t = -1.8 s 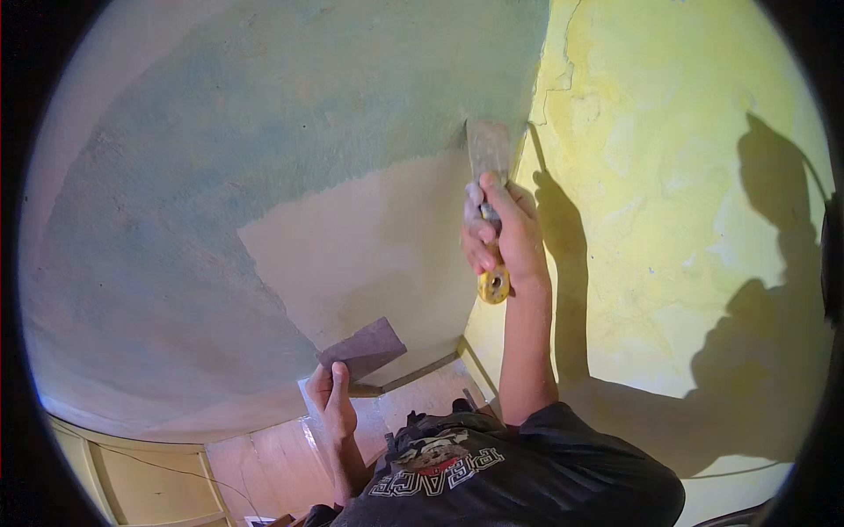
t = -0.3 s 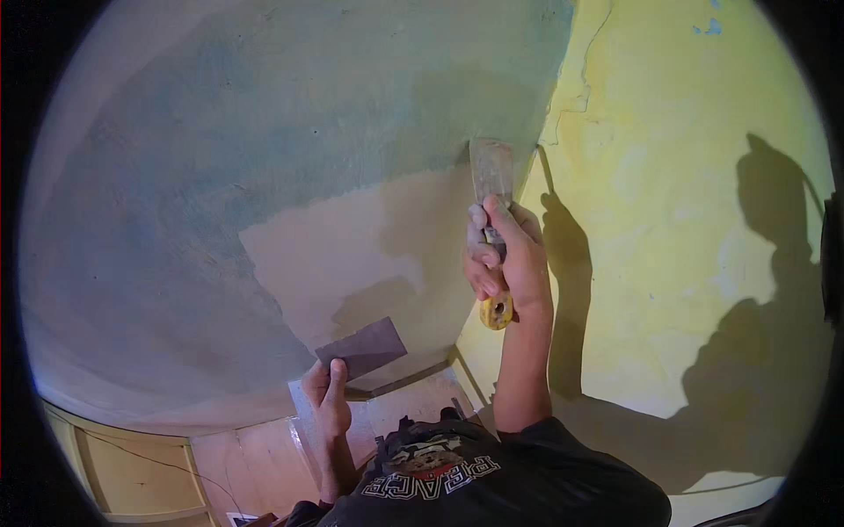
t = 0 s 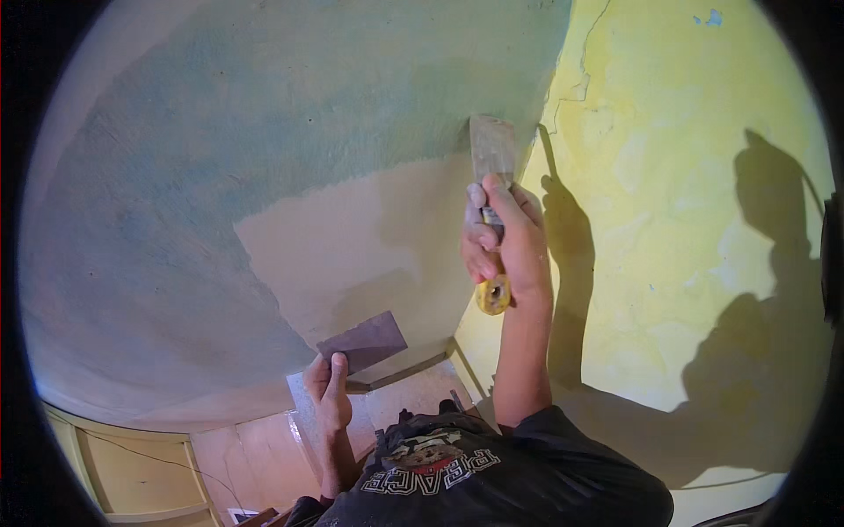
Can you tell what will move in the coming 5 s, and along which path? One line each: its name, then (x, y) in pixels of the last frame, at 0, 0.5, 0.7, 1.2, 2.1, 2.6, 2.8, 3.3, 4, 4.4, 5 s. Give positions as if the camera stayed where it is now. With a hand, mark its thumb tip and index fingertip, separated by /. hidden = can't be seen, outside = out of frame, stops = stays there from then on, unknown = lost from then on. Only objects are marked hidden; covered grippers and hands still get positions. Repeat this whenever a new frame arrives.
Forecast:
putty knife with yellow handle: (493, 204) (486, 205) (482, 201) (487, 205) (492, 215) (488, 215) (483, 209) (482, 216) (485, 211) (480, 202) (473, 209)
left hand: (336, 353)/(349, 350) (335, 354)/(348, 351) (335, 354)/(347, 351) (334, 354)/(346, 353) (341, 354)/(346, 373) (344, 356)/(355, 360) (345, 357)/(356, 361) (338, 355)/(350, 359) (336, 357)/(348, 350) stops
right hand: (488, 180)/(473, 211) (486, 175)/(474, 207) (482, 171)/(469, 204) (486, 175)/(474, 203) (491, 188)/(482, 215) (488, 184)/(479, 211) (486, 181)/(476, 209) (483, 184)/(472, 216) (489, 177)/(480, 212) (486, 167)/(479, 207) (466, 178)/(462, 218)

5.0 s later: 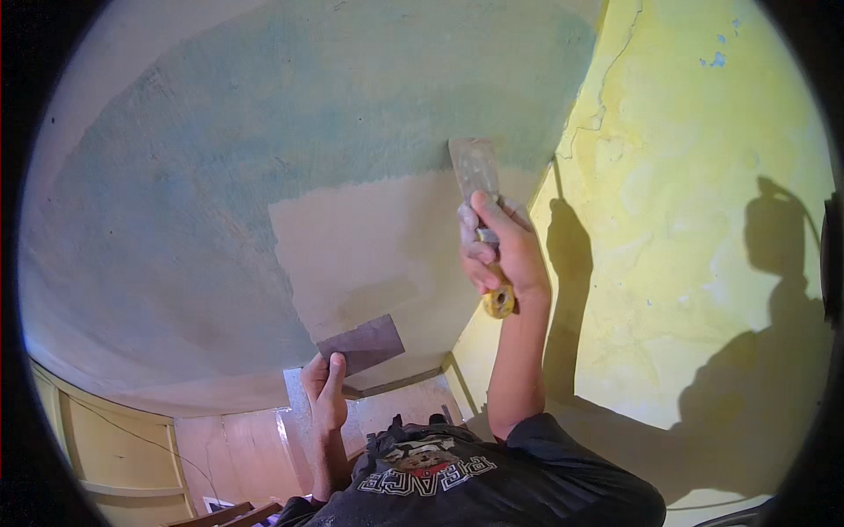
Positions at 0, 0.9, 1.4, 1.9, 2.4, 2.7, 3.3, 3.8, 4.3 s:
putty knife with yellow handle: (484, 219) (472, 221) (474, 219) (475, 217) (485, 196) (478, 206) (456, 228) (467, 171) (362, 365)
dark rectangular scraper blade: (361, 345) (360, 354) (347, 360) (346, 358) (346, 357) (346, 354) (355, 350) (352, 357) (323, 358)
left hand: (335, 355)/(347, 350) (334, 363)/(346, 358) (322, 371)/(333, 362) (321, 372)/(333, 364) (323, 371)/(334, 361) (325, 365)/(336, 359) (331, 359)/(343, 352) (330, 366)/(342, 358) (303, 367)/(316, 354)
right hand: (479, 187)/(472, 226) (471, 187)/(462, 221) (475, 188)/(463, 224) (483, 180)/(472, 217) (491, 167)/(475, 204) (485, 174)/(474, 213) (453, 208)/(451, 244) (464, 176)/(498, 113) (366, 379)/(346, 341)

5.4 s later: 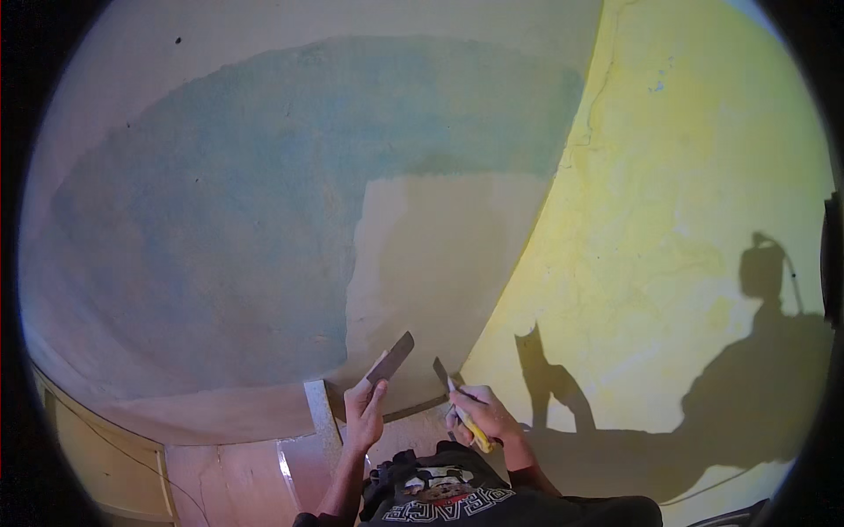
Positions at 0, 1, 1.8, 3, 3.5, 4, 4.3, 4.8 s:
putty knife with yellow handle: (458, 402) (420, 433) (431, 413) (422, 409) (415, 403) (447, 397) (439, 404) (440, 402)
dark rectangular scraper blade: (390, 360) (389, 362) (393, 364) (372, 363) (375, 362) (384, 368) stops
left hand: (386, 381)/(384, 361) (381, 386)/(385, 374) (379, 381)/(379, 365) (363, 378)/(372, 372) (361, 380)/(370, 372) (370, 382)/(377, 374) (375, 382)/(379, 374) (367, 380)/(376, 375)
right hand: (451, 397)/(451, 412) (408, 423)/(407, 434) (421, 410)/(424, 422) (407, 416)/(411, 384) (413, 412)/(416, 383) (432, 394)/(435, 402) (426, 405)/(434, 415) (429, 404)/(436, 414)

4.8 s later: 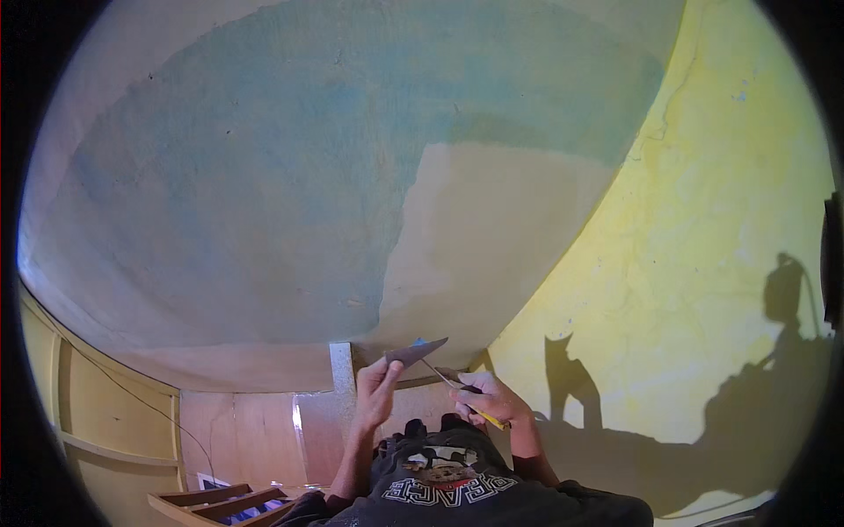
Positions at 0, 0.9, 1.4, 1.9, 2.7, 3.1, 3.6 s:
putty knife with yellow handle: (464, 391) (442, 262) (436, 253) (427, 255) (433, 246) (436, 245) (444, 240)
dark rectangular scraper blade: (415, 352) (350, 348) (336, 354) (344, 352) stops
left hand: (395, 362)/(404, 356) (330, 365)/(338, 354) (317, 373)/(325, 364) (325, 368)/(333, 361) stops
right hand: (453, 393)/(458, 402) (443, 246)/(414, 259) (443, 237)/(412, 258) (438, 238)/(411, 274) (440, 225)/(413, 253) (446, 220)/(419, 251) (454, 216)/(430, 256)

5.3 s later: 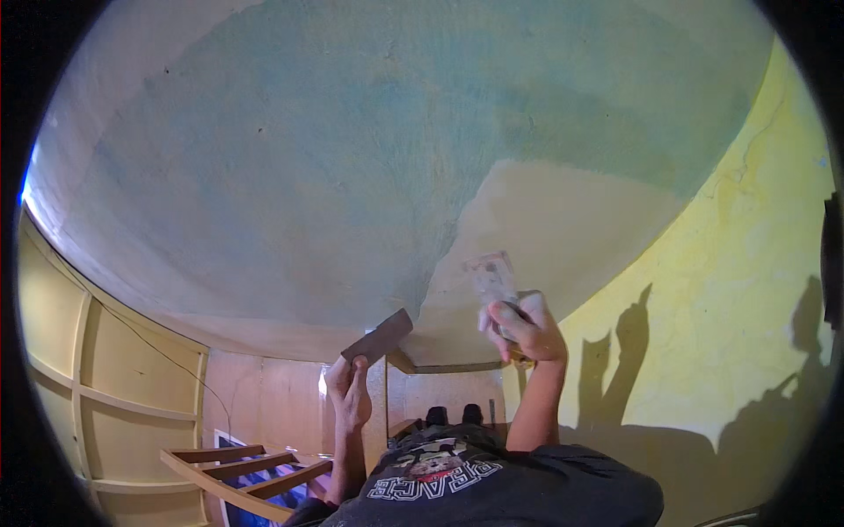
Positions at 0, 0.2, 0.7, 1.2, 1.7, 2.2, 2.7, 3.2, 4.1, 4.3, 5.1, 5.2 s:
putty knife with yellow handle: (505, 307) (548, 302) (506, 318) (468, 338) (478, 341) (473, 322) (486, 321) (474, 331) (468, 338) (484, 317) (512, 285) (506, 272)
dark rectangular scraper blade: (378, 339) (400, 285) (440, 301) (396, 306) (398, 325) (412, 308) (404, 311) (413, 314) (406, 303) (412, 308) (400, 324) (403, 325)
left hand: (356, 356)/(366, 346) (379, 308)/(385, 298) (416, 332)/(422, 326) (384, 337)/(389, 335) (373, 336)/(389, 332) (397, 335)/(401, 320) (394, 333)/(397, 320) (410, 332)/(410, 308) (404, 326)/(402, 313) (406, 326)/(408, 328) (388, 339)/(395, 327) (388, 340)/(395, 328)
right hand: (500, 292)/(490, 324) (537, 296)/(520, 322) (495, 326)/(497, 342) (461, 349)/(468, 339) (471, 338)/(479, 341) (469, 334)/(481, 333) (482, 318)/(478, 336) (469, 343)/(483, 337) (471, 346)/(470, 335) (481, 331)/(482, 319) (505, 289)/(494, 291) (499, 271)/(487, 277)

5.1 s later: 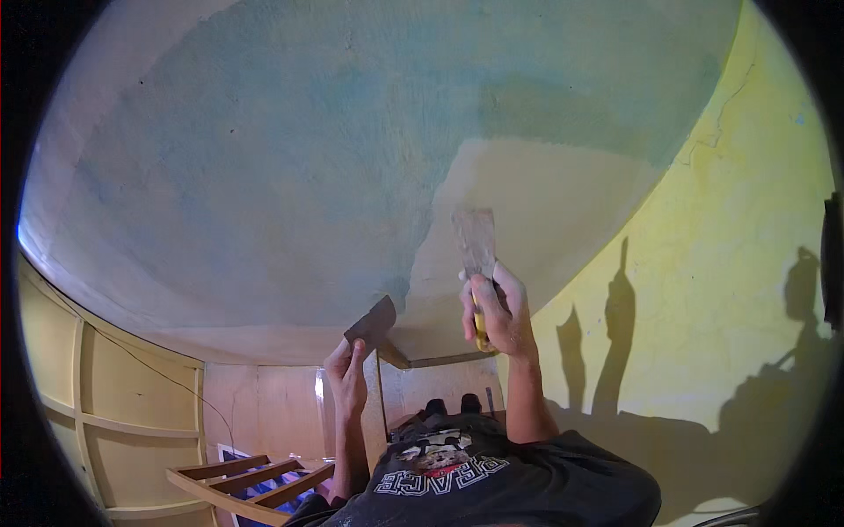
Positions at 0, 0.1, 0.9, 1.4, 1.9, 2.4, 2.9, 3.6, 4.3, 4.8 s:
putty knife with yellow handle: (480, 277) (471, 263) (446, 256) (448, 249) (446, 247) (448, 245) (450, 243) (461, 239) (462, 233) (467, 231)
dark rectangular scraper blade: (372, 325) (374, 326) (360, 336) stops
left hand: (360, 341)/(367, 329) (360, 342)/(367, 330) (345, 352)/(354, 348) (341, 354)/(351, 354) (341, 352)/(350, 345) (338, 354)/(350, 349) (339, 354)/(346, 344) stops
right hand: (472, 281)/(461, 284) (462, 263)/(452, 270) (448, 239)/(426, 246) (446, 232)/(428, 243) (442, 229)/(425, 244) (448, 227)/(428, 243) (449, 218)/(428, 235) (460, 218)/(440, 237) (461, 212)/(443, 233) (465, 211)/(448, 233)

